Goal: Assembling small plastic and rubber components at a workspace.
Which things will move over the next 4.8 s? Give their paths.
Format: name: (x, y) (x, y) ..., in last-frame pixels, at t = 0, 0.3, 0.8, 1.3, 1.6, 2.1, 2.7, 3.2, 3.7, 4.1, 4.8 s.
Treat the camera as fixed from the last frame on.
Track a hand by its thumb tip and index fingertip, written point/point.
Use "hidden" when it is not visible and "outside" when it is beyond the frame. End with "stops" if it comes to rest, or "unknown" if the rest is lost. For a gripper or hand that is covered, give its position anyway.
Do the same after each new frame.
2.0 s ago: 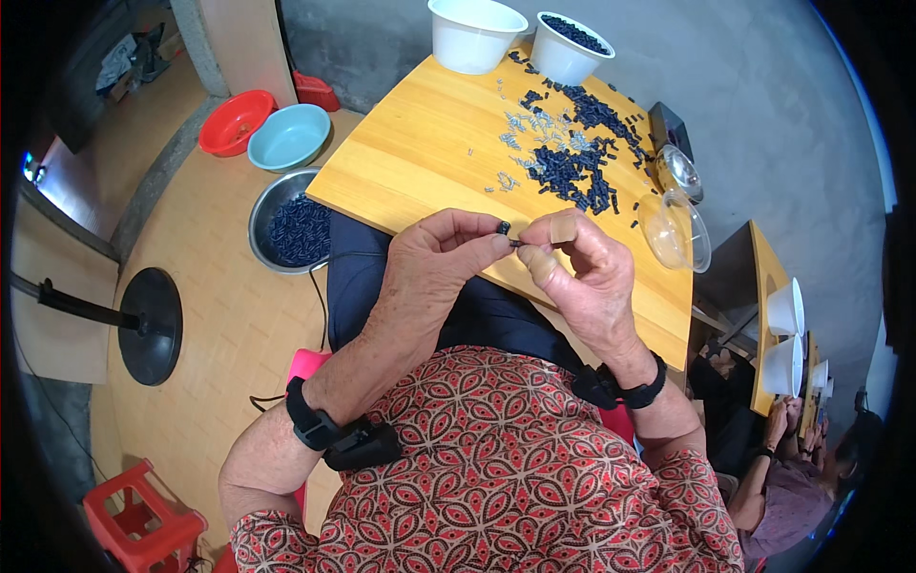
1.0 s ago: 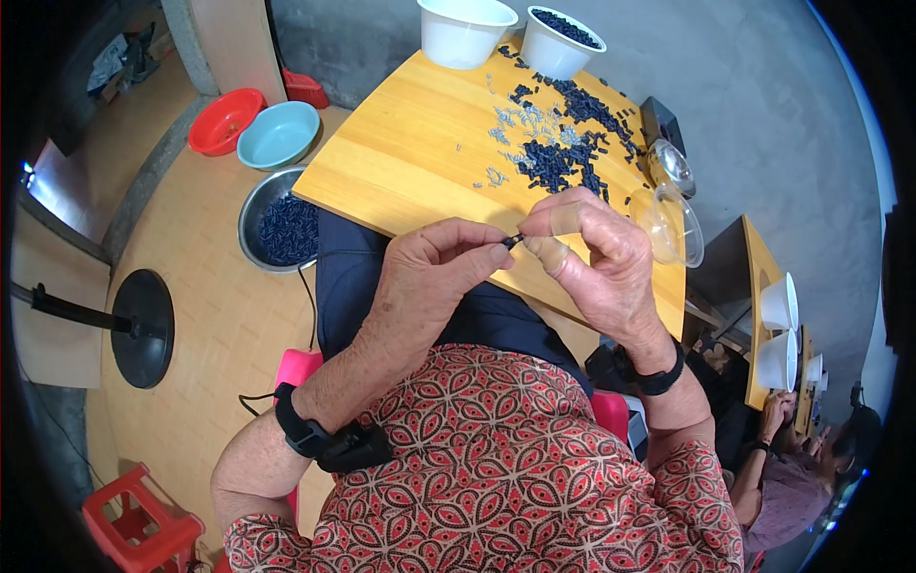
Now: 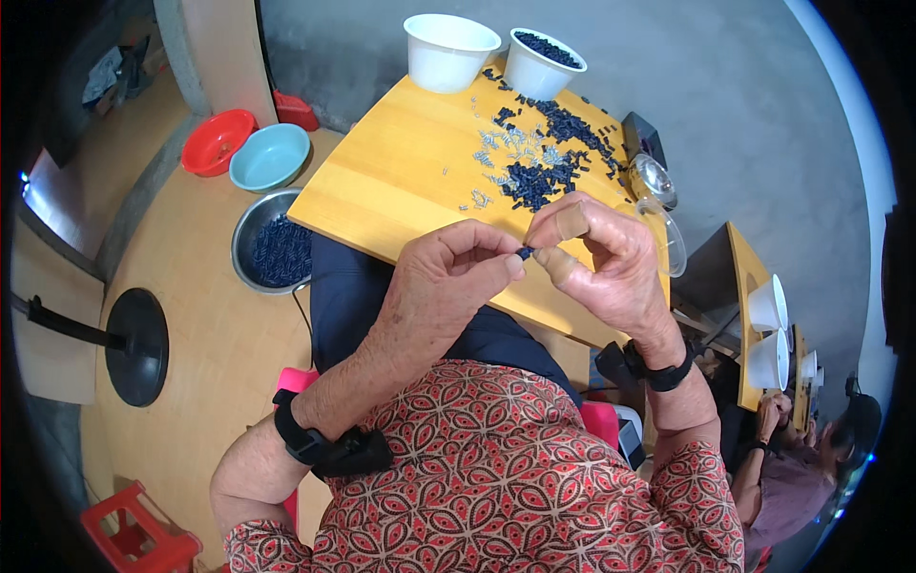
small dark blue plastic clip piece: (524, 254) (544, 234) (546, 235) (525, 244) (519, 246) (523, 222) (522, 226) (512, 215) (521, 216) (520, 211) (512, 202)
left hand: (516, 267)/(518, 256) (536, 252)/(535, 240) (534, 248)/(535, 233) (518, 253)/(517, 246) (515, 257)/(515, 245) (511, 232)/(516, 227) (518, 236)/(521, 230) (504, 222)/(511, 217) (512, 214)/(521, 222) (515, 221)/(519, 219) (505, 208)/(505, 207)
right hand: (546, 256)/(545, 248) (570, 234)/(569, 227) (575, 231)/(572, 228) (552, 240)/(552, 238) (540, 251)/(535, 236) (526, 248)/(538, 213) (538, 223)/(549, 219) (530, 240)/(537, 202) (526, 239)/(538, 215) (541, 230)/(539, 207) (529, 231)/(538, 196)

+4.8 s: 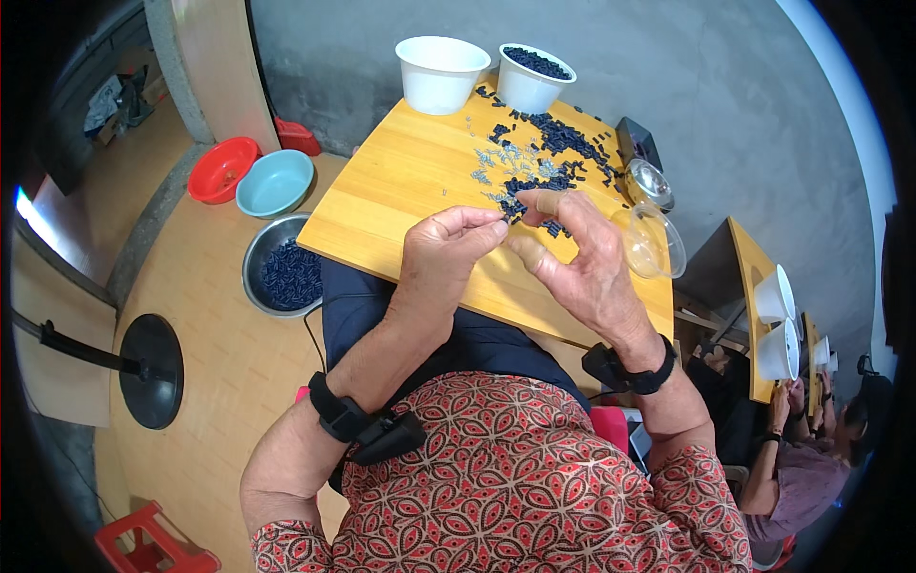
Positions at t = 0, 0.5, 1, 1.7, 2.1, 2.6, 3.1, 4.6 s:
small dark blue plastic clip piece: (508, 219) (515, 230) (517, 226) (514, 225) (521, 228) (518, 223) (514, 233) (519, 239)
left hand: (501, 225)/(502, 224) (506, 224)/(516, 226) (512, 238)/(517, 234) (508, 231)/(513, 230) (508, 224)/(520, 232) (508, 231)/(513, 235) (505, 237)/(508, 245) (510, 240)/(518, 253)
right hand: (526, 246)/(531, 212) (521, 246)/(533, 219) (533, 242)/(537, 223) (524, 252)/(534, 212) (521, 244)/(531, 215) (522, 252)/(537, 221) (514, 257)/(539, 233) (516, 256)/(541, 240)

